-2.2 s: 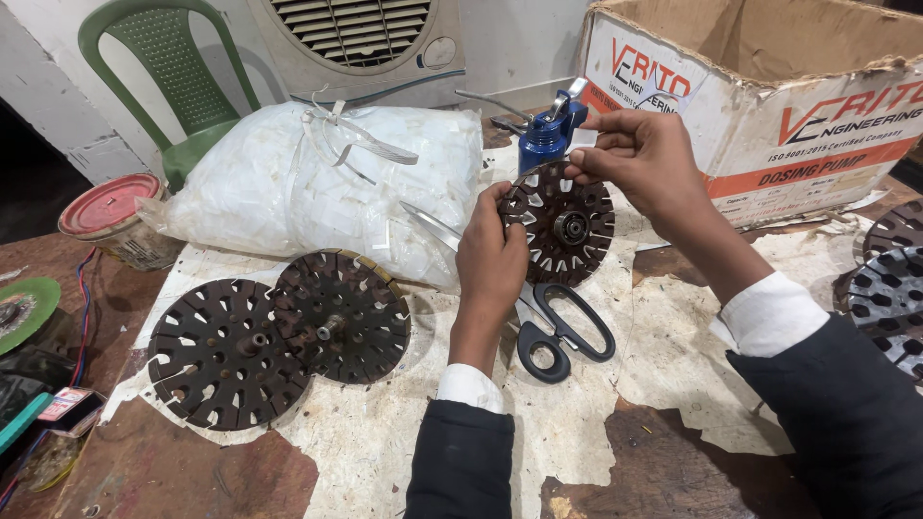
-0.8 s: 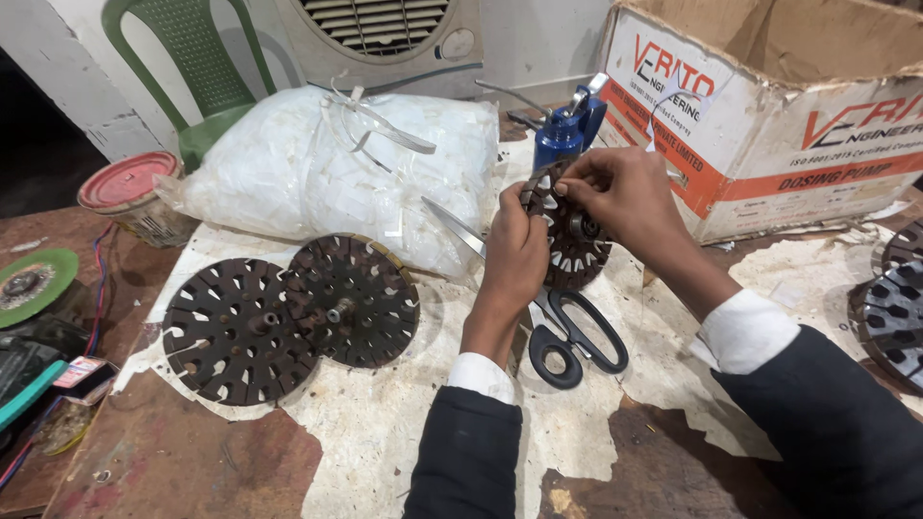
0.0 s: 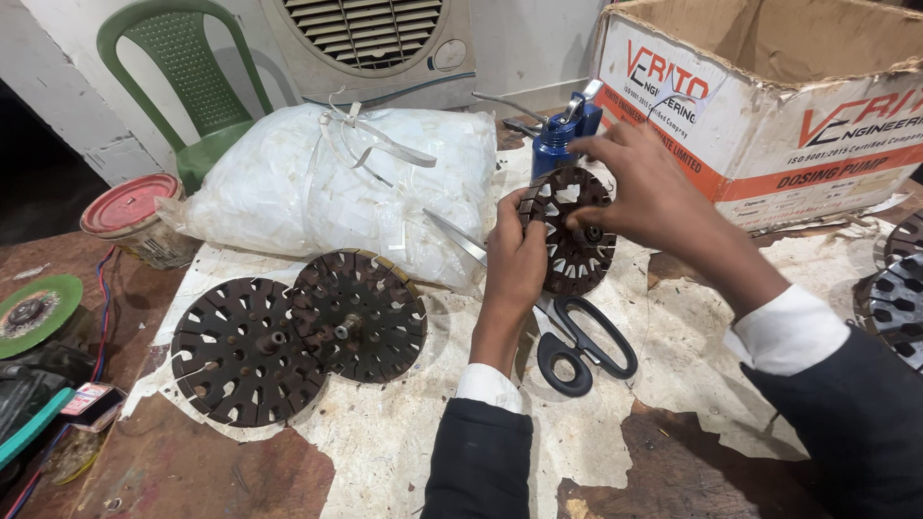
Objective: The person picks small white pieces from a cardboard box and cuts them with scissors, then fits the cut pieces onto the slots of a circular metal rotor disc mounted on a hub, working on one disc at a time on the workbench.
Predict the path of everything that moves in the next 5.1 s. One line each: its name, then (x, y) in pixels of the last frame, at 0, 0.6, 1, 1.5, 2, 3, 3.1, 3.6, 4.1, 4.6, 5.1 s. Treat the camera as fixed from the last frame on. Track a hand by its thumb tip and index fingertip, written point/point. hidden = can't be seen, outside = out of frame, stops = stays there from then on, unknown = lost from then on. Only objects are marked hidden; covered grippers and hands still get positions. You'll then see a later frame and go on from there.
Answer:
slotted metal rotor disc with white inserts: (571, 231) (561, 247) (560, 245) (562, 245) (564, 241) (565, 242) (565, 244) (565, 240) (590, 226) stops
small white insulation paper piece: (568, 193) (550, 212) (546, 211) hidden hidden hidden hidden hidden hidden hidden hidden
left hand: (536, 218)/(530, 192) (582, 211)/(525, 206) (560, 206)/(531, 204) (555, 205)/(527, 210) (558, 207)/(533, 200) (553, 198)/(537, 205) (552, 201)/(538, 203) (541, 190)/(532, 189) (559, 215)/(551, 234) (550, 215)/(549, 232) (550, 214)/(543, 226)
right hand: (578, 227)/(575, 152) (569, 278)/(540, 179) (568, 278)/(540, 174) (570, 278)/(541, 175) (561, 279)/(554, 172) (559, 259)/(552, 173) (562, 264)/(552, 175) (564, 282)/(562, 170) (580, 242)/(624, 179) (578, 214)/(606, 179) (581, 202)/(605, 182)

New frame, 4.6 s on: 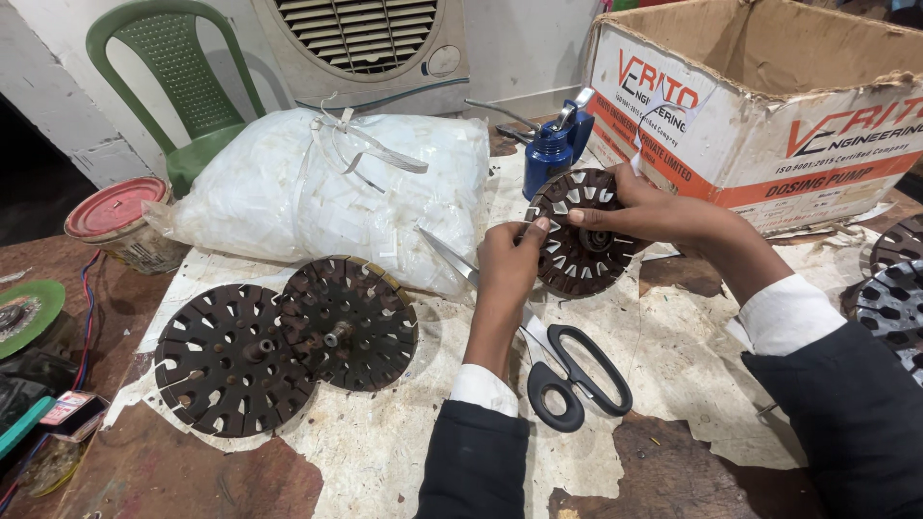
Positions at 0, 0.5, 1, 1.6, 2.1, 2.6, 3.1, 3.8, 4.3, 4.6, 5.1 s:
slotted metal rotor disc with white inserts: (581, 234) (582, 233) (578, 235) (594, 239) (582, 242) (571, 246) stops
left hand: (542, 221)/(541, 238) (543, 220)/(535, 232) (555, 227)/(529, 221) (563, 220)/(534, 250) (538, 202)/(553, 209) (522, 213)/(544, 203) (539, 222)/(549, 206) (544, 226)/(549, 212) (541, 230)/(542, 217) (538, 227)/(543, 219) (527, 212)/(546, 221)
right hand: (569, 220)/(598, 185) (573, 208)/(596, 188) (613, 189)/(593, 180) (609, 194)/(579, 172) (578, 203)/(554, 179) (572, 207)/(568, 193) (569, 220)/(562, 207) (567, 222)/(564, 211) (571, 227)/(576, 218) (566, 229)/(579, 219) (568, 225)/(584, 221)

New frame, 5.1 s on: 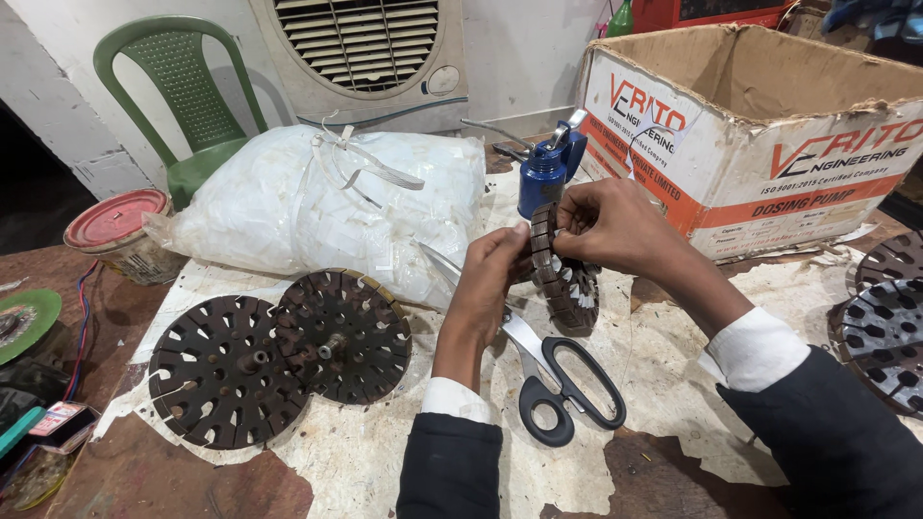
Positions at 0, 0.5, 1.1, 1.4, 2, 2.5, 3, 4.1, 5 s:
small white insulation paper piece: hidden hidden hidden (557, 227) hidden hidden (555, 229) (557, 231) (532, 230)
left hand: (521, 230)/(540, 239) (534, 226)/(543, 241) (539, 223)/(537, 232) (538, 216)/(539, 229) (536, 217)/(537, 225) (541, 217)/(548, 235) (533, 220)/(546, 237) (529, 218)/(545, 234) (516, 226)/(544, 229)
right hand: (561, 242)/(577, 240) (553, 245)/(572, 236) (559, 238)/(570, 232) (566, 234)/(571, 225) (560, 235)/(562, 223) (564, 232)/(571, 224) (557, 240)/(566, 227) (568, 237)/(558, 221) (558, 223)/(556, 228)

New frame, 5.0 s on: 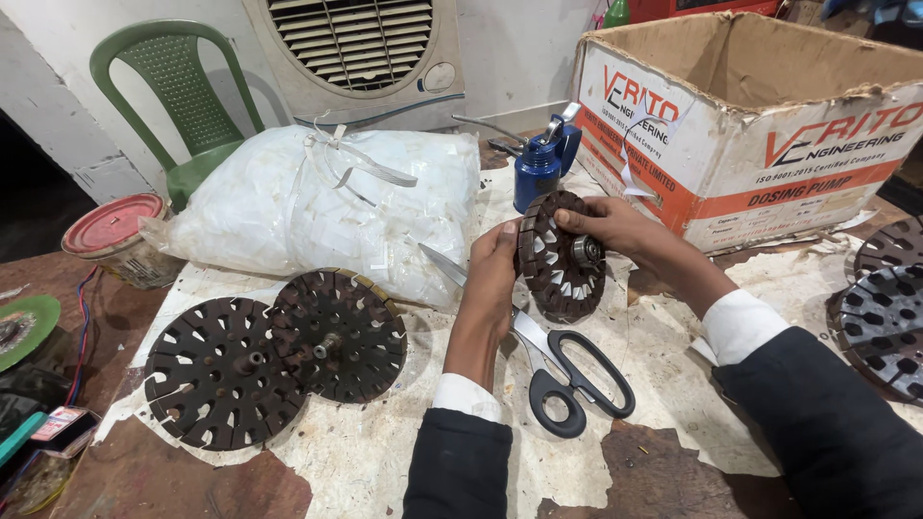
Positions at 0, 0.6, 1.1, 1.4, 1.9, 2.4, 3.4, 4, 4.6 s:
slotted metal rotor disc with white inserts: (564, 257) (567, 261) (571, 245) (573, 237) (569, 237) (571, 225) (576, 218) stops
small white insulation paper piece: (529, 225) (514, 225) (505, 208) (526, 208) (577, 158) (584, 181) (585, 297) (574, 297) (564, 276)
left hand: (512, 221)/(541, 223) (515, 223)/(518, 223) (506, 212)/(504, 210) (524, 214)/(524, 204) (580, 244)/(556, 203) (537, 244)/(522, 231) (574, 309)/(562, 303) (561, 298)/(563, 296) (553, 304)/(555, 295)
right hand: (555, 217)/(553, 222) (557, 280)/(531, 193) (552, 239)/(554, 178) (548, 218)/(540, 186) (588, 161)/(584, 153) (592, 179)/(584, 171) (599, 293)/(597, 292) (580, 282)/(579, 289) (580, 298)/(578, 287)

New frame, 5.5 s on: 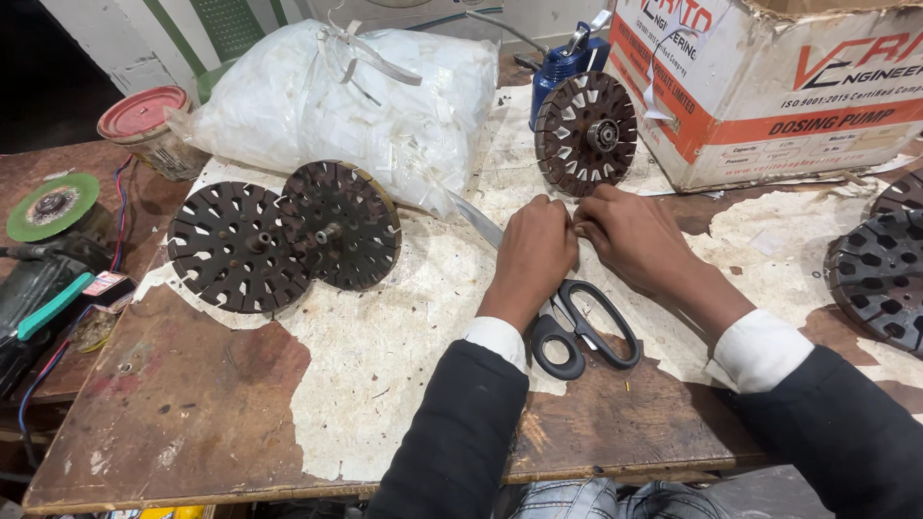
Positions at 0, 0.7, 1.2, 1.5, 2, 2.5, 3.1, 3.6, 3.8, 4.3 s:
small white insulation paper piece: (573, 215) (569, 214) (568, 228) (570, 216) (574, 215) (576, 225) (579, 239) (577, 236) (575, 234) (573, 221)
left hand: (569, 226)/(561, 224) (555, 242)/(558, 232) (559, 244)/(553, 234) (564, 231)/(553, 227) (563, 236)/(558, 228) (566, 242)/(559, 232) (572, 244)/(553, 225) (562, 227)/(566, 222) stops
right hand: (584, 226)/(584, 219) (579, 233)/(580, 236) (577, 237)/(579, 227) (580, 225)/(578, 215) (586, 226)/(588, 222) (592, 229)/(590, 230) (589, 240)/(587, 233) (588, 244)/(586, 232) (588, 239)/(585, 224) (583, 234)/(579, 219)

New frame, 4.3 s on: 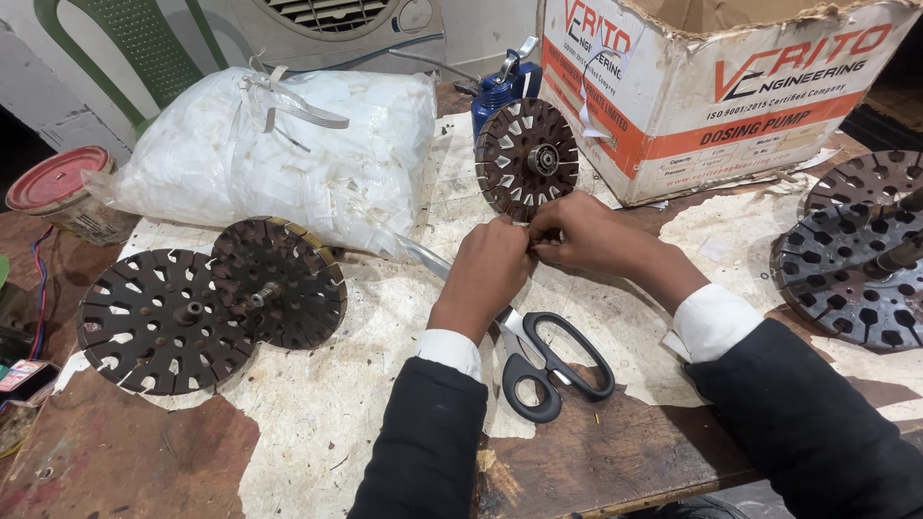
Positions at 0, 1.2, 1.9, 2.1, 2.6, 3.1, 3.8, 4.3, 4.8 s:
left hand: (523, 254)/(519, 251) (520, 258)/(516, 251) (530, 253)/(506, 235) (527, 255)/(503, 238) (514, 256)/(495, 242) (516, 255)/(495, 242) (520, 254)/(496, 249) (510, 253)/(491, 240) (511, 252)/(488, 237)
right hand: (539, 254)/(533, 240) (539, 247)/(538, 237) (539, 250)/(548, 252) stops

